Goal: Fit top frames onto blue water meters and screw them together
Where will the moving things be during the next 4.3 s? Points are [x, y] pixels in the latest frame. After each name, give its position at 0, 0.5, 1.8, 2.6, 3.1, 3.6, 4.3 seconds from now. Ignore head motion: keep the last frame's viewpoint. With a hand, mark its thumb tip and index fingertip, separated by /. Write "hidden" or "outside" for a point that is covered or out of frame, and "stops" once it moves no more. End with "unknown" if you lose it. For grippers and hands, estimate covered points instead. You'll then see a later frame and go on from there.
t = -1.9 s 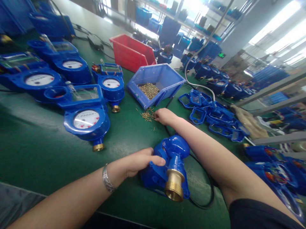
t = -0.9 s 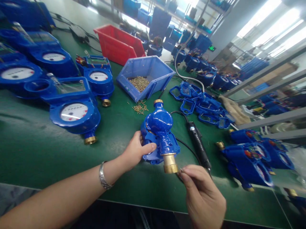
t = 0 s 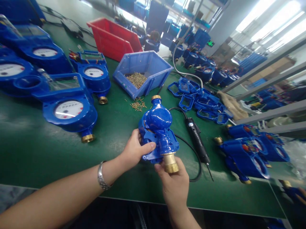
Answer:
blue water meter with brass fittings: [159, 135] [161, 139] hidden [162, 143] [159, 142] [161, 143] [163, 145]
black electric screwdriver: [197, 141] [197, 137] [218, 108] [218, 114] [277, 139] [257, 146] [236, 146]
right hand: [158, 162]/[162, 162] [191, 134]/[198, 128] [193, 113]/[202, 105] [193, 118]/[202, 110] [278, 128]/[296, 107] [234, 142]/[245, 126] [215, 148]/[224, 136]

